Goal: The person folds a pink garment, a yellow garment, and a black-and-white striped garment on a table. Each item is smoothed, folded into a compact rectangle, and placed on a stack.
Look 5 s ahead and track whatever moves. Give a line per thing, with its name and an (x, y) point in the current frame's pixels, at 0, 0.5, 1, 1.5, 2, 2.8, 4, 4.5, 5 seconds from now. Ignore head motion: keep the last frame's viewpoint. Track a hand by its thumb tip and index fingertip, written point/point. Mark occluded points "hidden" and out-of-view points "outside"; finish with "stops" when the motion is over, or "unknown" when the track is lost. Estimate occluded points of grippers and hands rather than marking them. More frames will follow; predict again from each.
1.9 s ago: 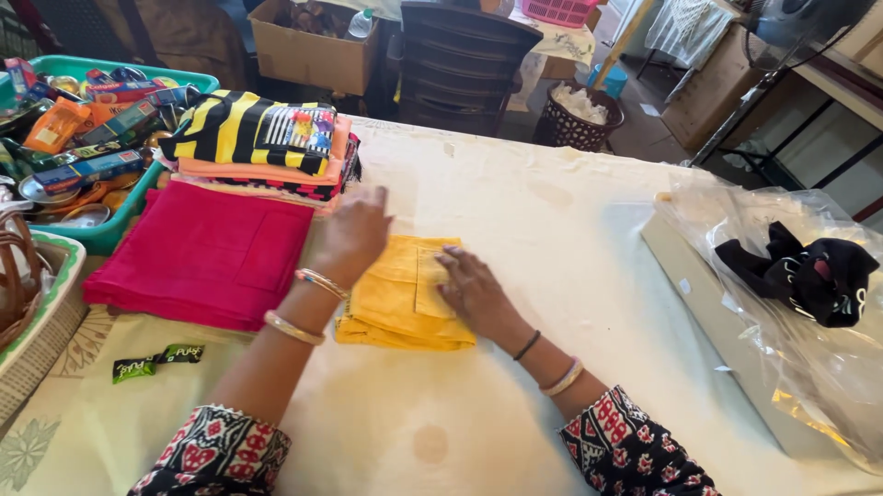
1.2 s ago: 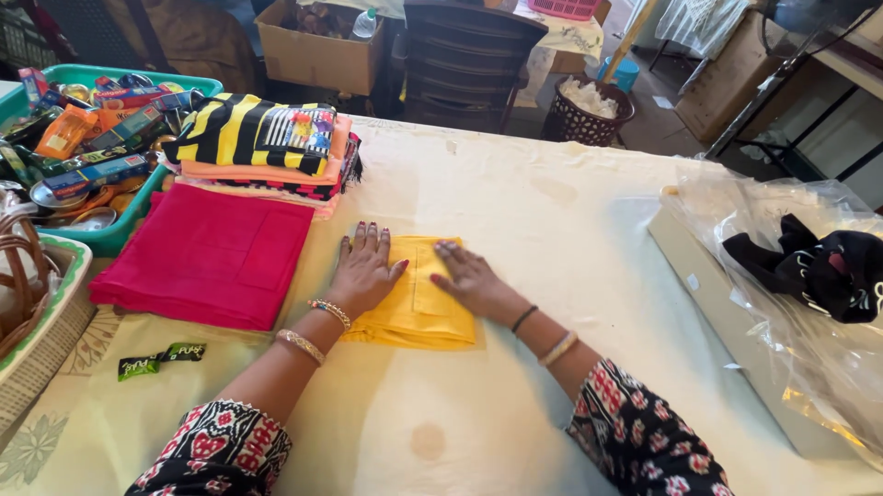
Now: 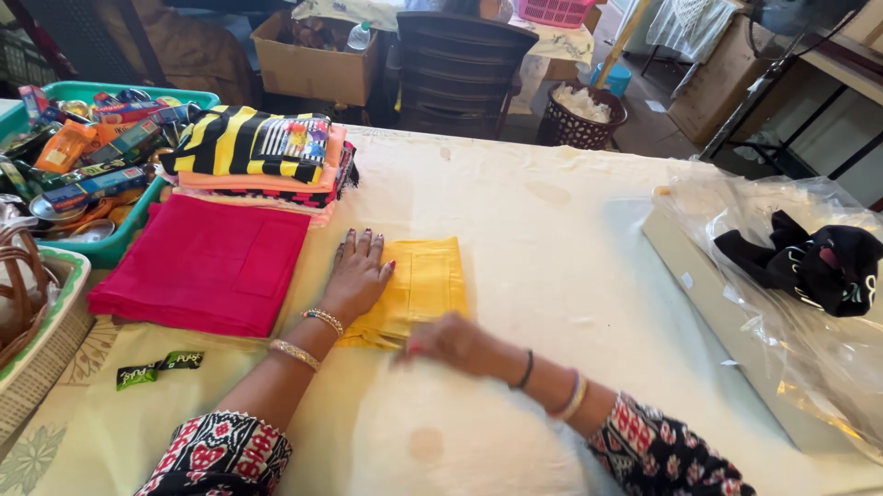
folded yellow garment: (407, 292) (407, 292) (398, 291) (394, 285) (203, 240) (224, 261) hidden hidden hidden
left hand: (391, 263)/(377, 235) (389, 268)/(362, 229) (368, 289)/(319, 243) (358, 294)/(336, 237) (167, 239)/(161, 179) (236, 240)/(223, 205) unknown
right hand: (412, 351)/(399, 354) (423, 269)/(435, 235) (420, 276)/(421, 234) (417, 271)/(413, 243) (258, 241)/(261, 206) (249, 279)/(283, 221) outside/(581, 418) outside/(662, 476) outside/(651, 454)

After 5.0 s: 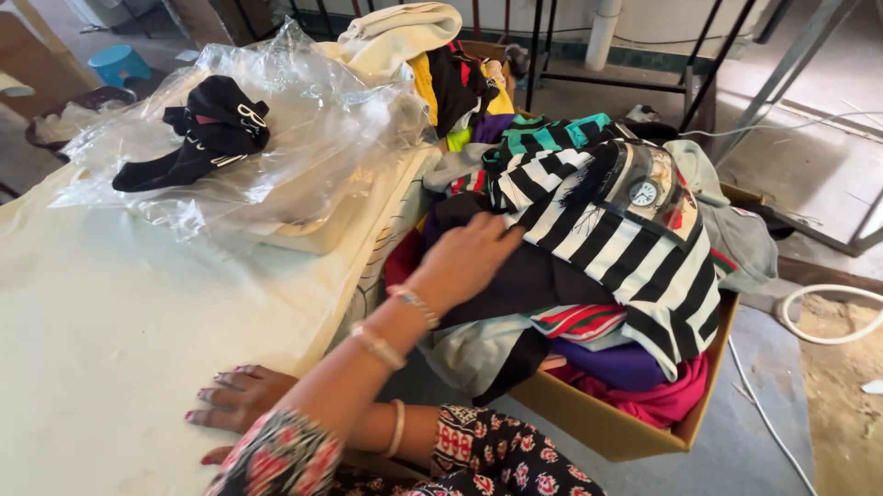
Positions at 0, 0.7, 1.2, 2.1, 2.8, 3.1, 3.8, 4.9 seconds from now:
black-and-white striped T-shirt: (614, 231) (209, 316) outside outside outside outside outside outside
left hand: (494, 257)/(516, 231) (65, 146)/(75, 142) outside outside outside outside outside outside
right hand: (215, 462)/(184, 419) (221, 423)/(201, 380) (61, 389)/(56, 396) outside outside outside outside outside

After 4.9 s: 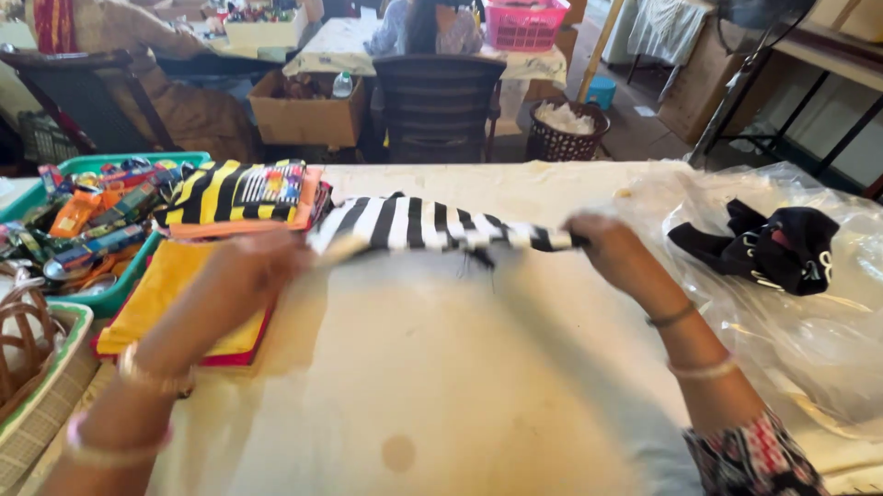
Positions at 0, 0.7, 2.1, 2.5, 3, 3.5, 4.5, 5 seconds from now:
black-and-white striped T-shirt: (428, 227) (441, 319) (442, 327) (439, 330) (433, 330) (433, 330) (432, 325) (441, 326)
left hand: (302, 269)/(307, 259) (357, 241)/(344, 242) (350, 249)/(358, 240) (354, 241)/(361, 215) (335, 234)/(343, 222) (319, 253)/(323, 247) (356, 255)/(370, 240) (357, 230)/(361, 222)
right hand: (583, 240)/(568, 233) (526, 239)/(521, 229) (524, 242)/(516, 235) (513, 244)/(504, 230) (513, 246)/(505, 237) (517, 236)/(518, 225) (518, 235)/(509, 225) (515, 241)/(512, 232)

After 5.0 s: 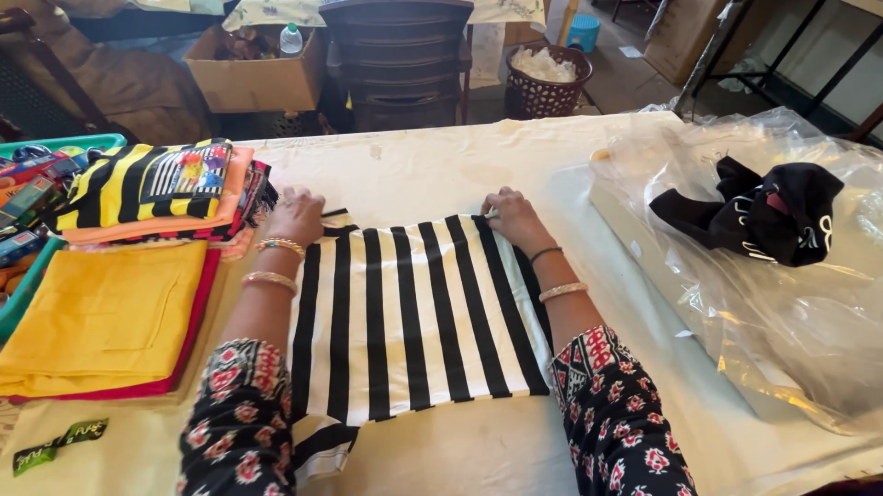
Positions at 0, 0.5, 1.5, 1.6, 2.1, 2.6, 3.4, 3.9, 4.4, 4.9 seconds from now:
black-and-white striped T-shirt: (411, 320) (410, 341) (409, 341) (410, 339) (407, 336) (406, 334) (405, 339) (407, 345) (392, 348) (400, 328)
left hand: (312, 219)/(317, 209) (304, 298)/(327, 273) (289, 274)/(288, 262) (289, 273)/(283, 265) (268, 266)/(268, 252) (371, 319)/(369, 270) (299, 298)/(297, 286) (286, 308)/(276, 292) (254, 488)/(283, 427) (269, 366)/(269, 369)
right hand: (488, 222)/(485, 213) (517, 263)/(514, 252) (505, 266)/(503, 244) (507, 266)/(510, 251) (517, 254)/(518, 239) (476, 273)/(490, 259) (500, 271)/(517, 258) (477, 321)/(486, 305) (543, 425)/(535, 398) (536, 336)/(530, 332)

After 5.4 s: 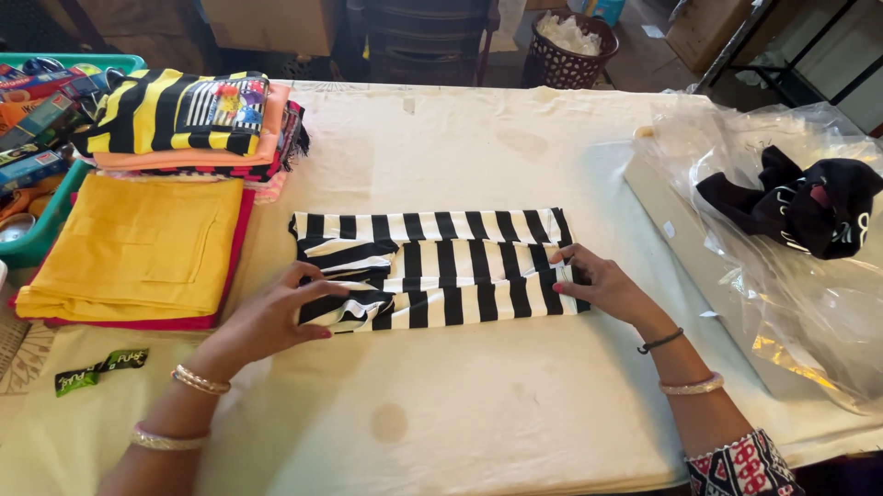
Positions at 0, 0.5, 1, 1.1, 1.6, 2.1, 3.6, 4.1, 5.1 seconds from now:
left hand: (329, 336)/(346, 291) (331, 352)/(338, 309) (322, 272)/(320, 260) (341, 301)/(329, 280) (337, 267)/(333, 263) (329, 291)/(313, 264) (295, 306)/(274, 269) (292, 314)/(285, 291) (535, 289)/(519, 243)
right hand: (554, 291)/(557, 266) (559, 276)/(558, 272) (559, 284)/(557, 278) (558, 284)/(556, 274) (555, 286)/(555, 276) (562, 275)/(563, 263) (557, 275)/(573, 236) (550, 278)/(567, 235) (547, 279)/(568, 231)

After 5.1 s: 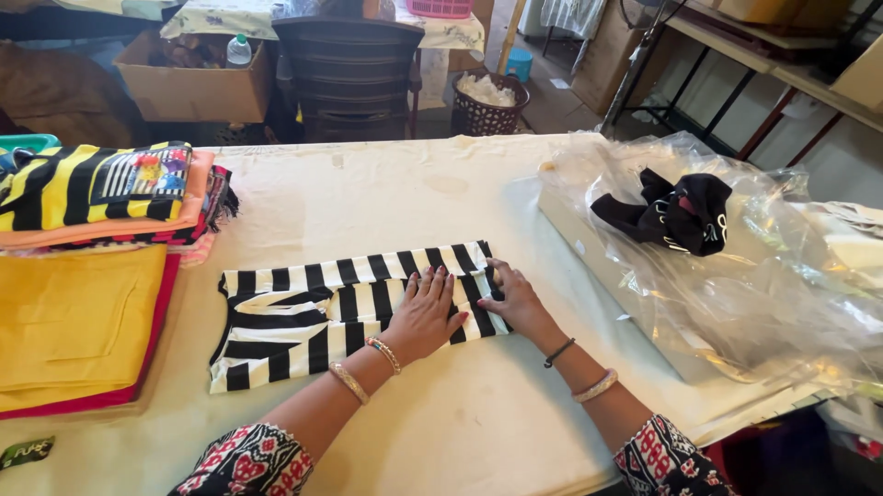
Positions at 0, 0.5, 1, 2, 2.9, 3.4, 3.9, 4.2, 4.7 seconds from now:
black-and-white striped T-shirt: (362, 311) (362, 313) (348, 324) (294, 332) stops
left hand: (466, 313)/(448, 272) (468, 314)/(450, 275) (379, 219)/(388, 217) (251, 325)/(263, 278) (286, 318)/(268, 281) (291, 325)/(264, 287) (291, 323)/(269, 285) (269, 317)/(243, 281) (273, 318)/(246, 282)
right hand: (478, 303)/(491, 256) (469, 288)/(470, 269) (416, 254)/(416, 244) (331, 277)/(336, 282) (340, 278)/(344, 267) (317, 298)/(312, 287) (309, 319)/(298, 284) (341, 298)/(333, 267) (350, 380)/(327, 343)

